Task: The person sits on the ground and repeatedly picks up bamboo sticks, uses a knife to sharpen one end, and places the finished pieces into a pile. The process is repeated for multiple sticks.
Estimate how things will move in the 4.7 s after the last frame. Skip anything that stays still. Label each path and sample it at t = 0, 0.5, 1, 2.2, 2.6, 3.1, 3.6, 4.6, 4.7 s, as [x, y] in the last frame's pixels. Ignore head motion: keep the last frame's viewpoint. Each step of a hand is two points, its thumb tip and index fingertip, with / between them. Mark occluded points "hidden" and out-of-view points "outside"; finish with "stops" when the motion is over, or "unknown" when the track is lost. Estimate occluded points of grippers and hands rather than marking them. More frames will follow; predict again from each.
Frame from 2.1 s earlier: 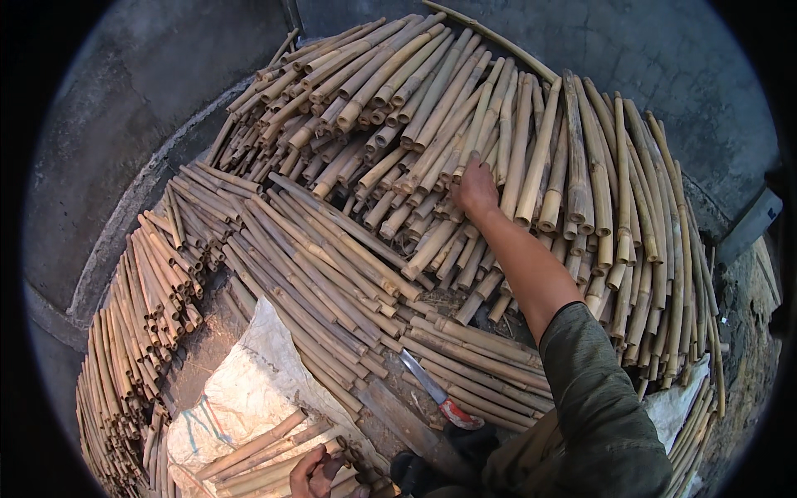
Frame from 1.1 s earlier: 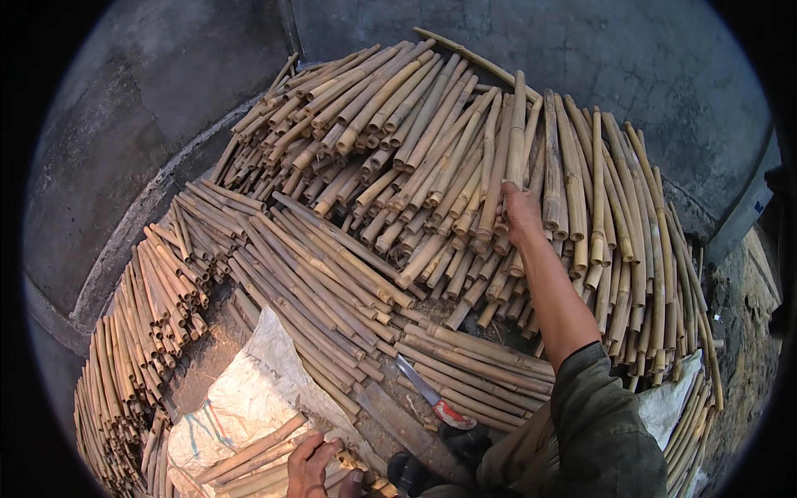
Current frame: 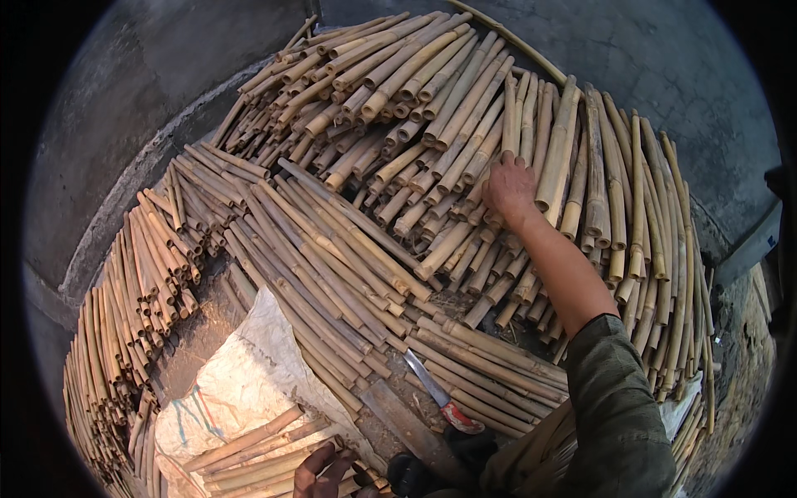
long knife with red and white handle: [441, 397] [441, 397] [441, 397] [441, 397] [441, 397] [442, 397] [441, 382] outside outside
pale bamboo stick with a node near one end: hidden hidden [515, 112] [436, 235] [300, 346] [284, 467] [285, 486] outside outside
left hand: [366, 491]/[348, 458] [373, 496]/[353, 463] [361, 492]/[338, 460] [326, 479]/[304, 453] [195, 465]/[206, 428] [168, 485]/[180, 467] outside/[169, 481] outside outside
right hand: [488, 184]/[496, 168] [452, 195]/[440, 179] [482, 163]/[499, 150] [459, 381]/[469, 370] [455, 406]/[461, 393] [456, 408]/[467, 378] [453, 412]/[465, 397] outside outside

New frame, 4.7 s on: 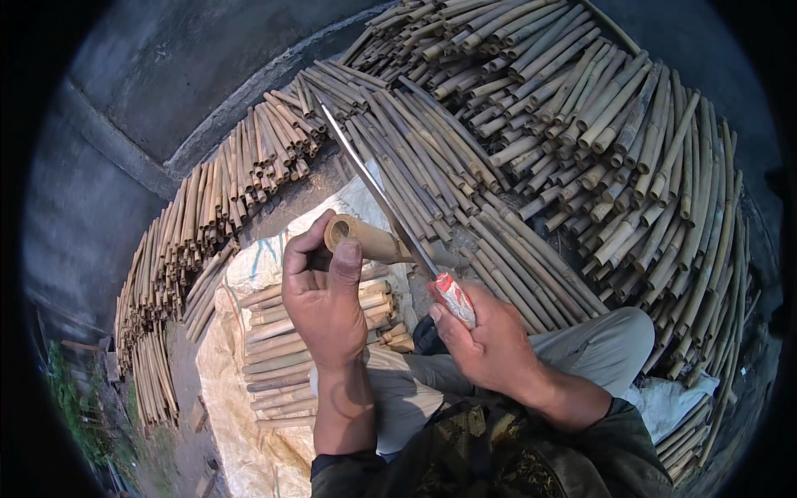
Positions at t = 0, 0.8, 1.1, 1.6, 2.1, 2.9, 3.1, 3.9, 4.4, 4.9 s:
long knife with red and white handle: [401, 229] [423, 221] [430, 229] [447, 218] [404, 254] [402, 269] [396, 267] [432, 269] [442, 268] [429, 256]
pale bamboo stick with a node near one end: [380, 244] [407, 242] [409, 239] [414, 242] [394, 239] [333, 285] [327, 279] [318, 283] [317, 290] [320, 296]
left hand: [348, 245]/[329, 220] [384, 238]/[357, 216] [388, 234]/[361, 213] [373, 232]/[350, 210] [294, 236]/[303, 207] [157, 296]/[191, 277] [156, 284]/[194, 264] [158, 290]/[189, 276] [161, 303]/[191, 284] [171, 315]/[197, 309]
right hand: [437, 319]/[443, 292] [456, 319]/[466, 298] [452, 310]/[460, 291] [468, 307]/[474, 294] [438, 318]/[447, 307] [431, 314]/[440, 311] [425, 312]/[431, 301] [444, 305]/[450, 300] [450, 305]/[458, 306] [447, 300]/[456, 302]

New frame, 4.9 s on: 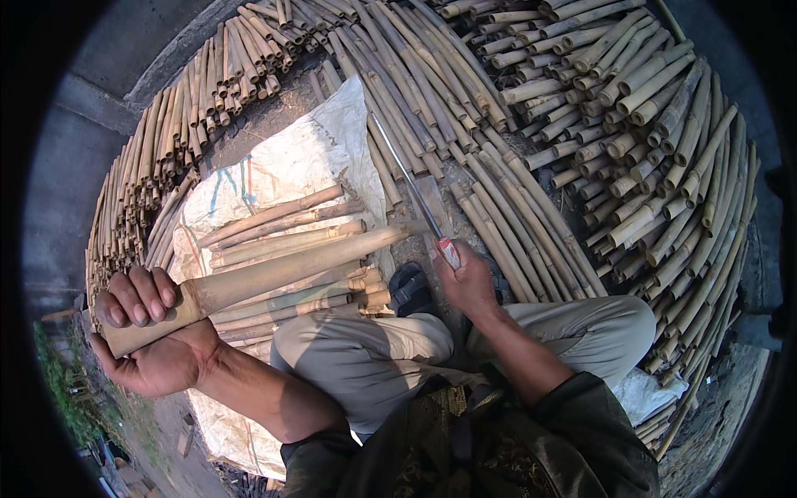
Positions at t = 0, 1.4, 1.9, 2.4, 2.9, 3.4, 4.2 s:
long knife with red and white handle: [418, 199] [404, 187] [405, 212] [442, 218] [434, 223] [418, 209] [405, 217]
pale bamboo stick with a node near one end: [276, 273] [284, 264] [286, 257] [286, 256] [283, 263] [277, 264] [281, 260]
left hand: [94, 338]/[119, 322] [91, 329]/[132, 325] [91, 326]/[132, 324] [93, 316]/[128, 312] [96, 315]/[125, 305] [90, 346]/[118, 305] [82, 315]/[113, 296]

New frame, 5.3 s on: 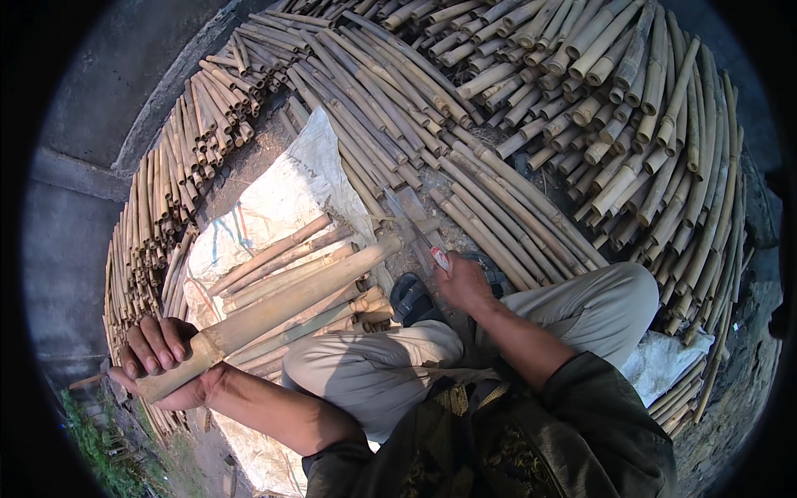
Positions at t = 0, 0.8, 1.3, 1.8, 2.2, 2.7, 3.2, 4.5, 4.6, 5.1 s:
long knife with red and white handle: [420, 234] [396, 238] [438, 230] [450, 240] stops
pale bamboo stick with a node near one end: [286, 303] [280, 298] [262, 273] [233, 320] [211, 359] [223, 308] stops
tan bamboo stick with a dark node: hidden hidden hidden hidden hidden hidden [545, 0] outside outside [521, 13]
left hand: [109, 371]/[138, 375] [118, 393]/[145, 362] [135, 302]/[149, 273] [214, 235]/[202, 213] [375, 216]/[361, 182] [315, 248]/[302, 213] [268, 241]/[260, 219] [290, 204]/[285, 183] [290, 207]/[286, 185] [246, 203]/[253, 186]
right hand: [433, 270]/[443, 267] [439, 273]/[446, 267] [460, 254]/[471, 227] [420, 279]/[422, 262] [369, 288]/[358, 267] [367, 232]/[366, 213] [475, 46]/[489, 39] [517, 13]/[514, 10] [506, 39]/[503, 32] [491, 136]/[502, 137]

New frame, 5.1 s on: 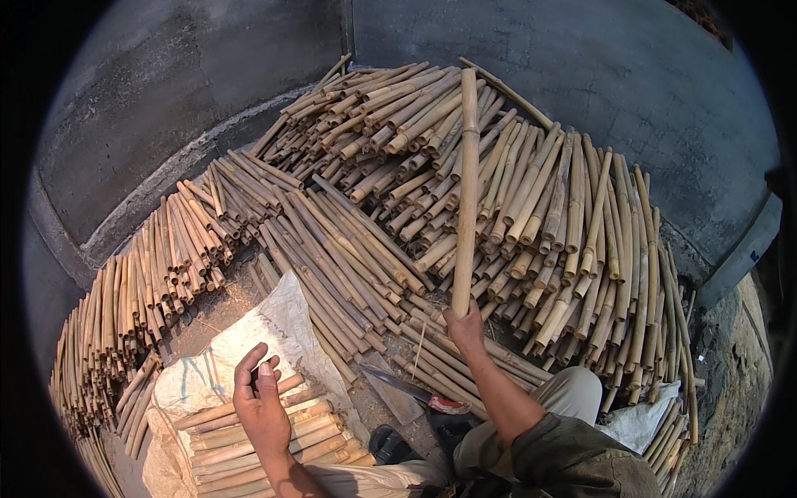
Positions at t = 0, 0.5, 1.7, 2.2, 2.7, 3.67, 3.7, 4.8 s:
long knife with red and white handle: [417, 392] [417, 392] [393, 424] [355, 367] [389, 366] [344, 370] [339, 372] [375, 364]
tan bamboo stick with a dark node: [468, 193] [288, 391] [318, 383] [356, 396] [351, 396] [357, 402] [355, 402] [349, 410]
left hand: [263, 365]/[263, 350] [161, 387]/[173, 369] [206, 375]/[226, 369] [242, 390]/[272, 388] [237, 396]/[269, 395] [207, 433]/[268, 424] [205, 433]/[265, 423] [206, 454]/[255, 415]
right hand: [446, 304]/[455, 302] [426, 380]/[426, 364] [446, 442]/[444, 431] [388, 409]/[398, 406] [408, 402]/[416, 398] [377, 414]/[387, 407] [376, 417]/[386, 411] [388, 400]/[401, 396]

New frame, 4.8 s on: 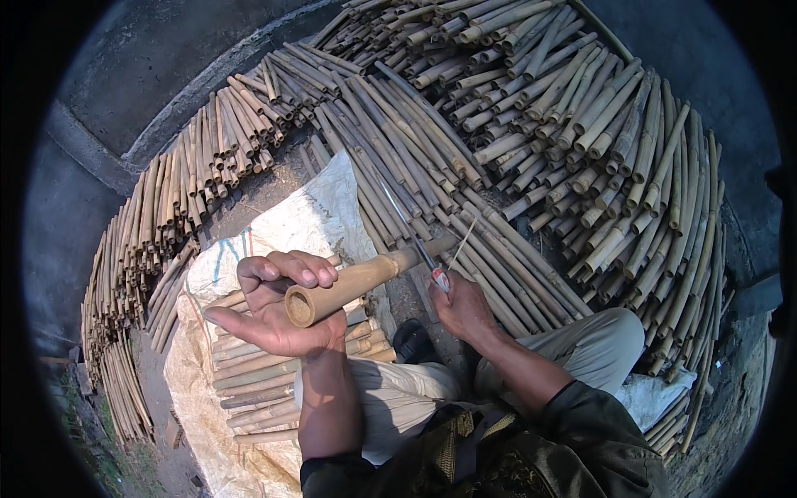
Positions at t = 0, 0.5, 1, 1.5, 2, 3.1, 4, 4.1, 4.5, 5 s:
long knife with red and white handle: [418, 243] [396, 236] [400, 242] [391, 240] [392, 250] [488, 260] stops
tan bamboo stick with a dark node: [380, 269] [383, 266] [388, 273] [392, 285] [393, 286] [385, 267] [451, 259] [416, 232] [275, 311] [265, 307]
left hand: [209, 317]/[271, 269] [219, 287]/[280, 262] [214, 286]/[283, 267] [228, 268]/[306, 306] [235, 259]/[310, 310] [225, 276]/[283, 290] [261, 348]/[293, 352] [313, 375]/[331, 386] [424, 450]/[428, 453] [418, 417]/[418, 422]
right hand: [424, 285]/[438, 284] [425, 293]/[433, 293] [428, 296]/[438, 294] [428, 309]/[438, 299] [441, 313]/[448, 306] [448, 278]/[462, 277] [444, 249]/[453, 252] [439, 251]/[443, 233] [358, 308]/[343, 286] [325, 303]/[314, 288]

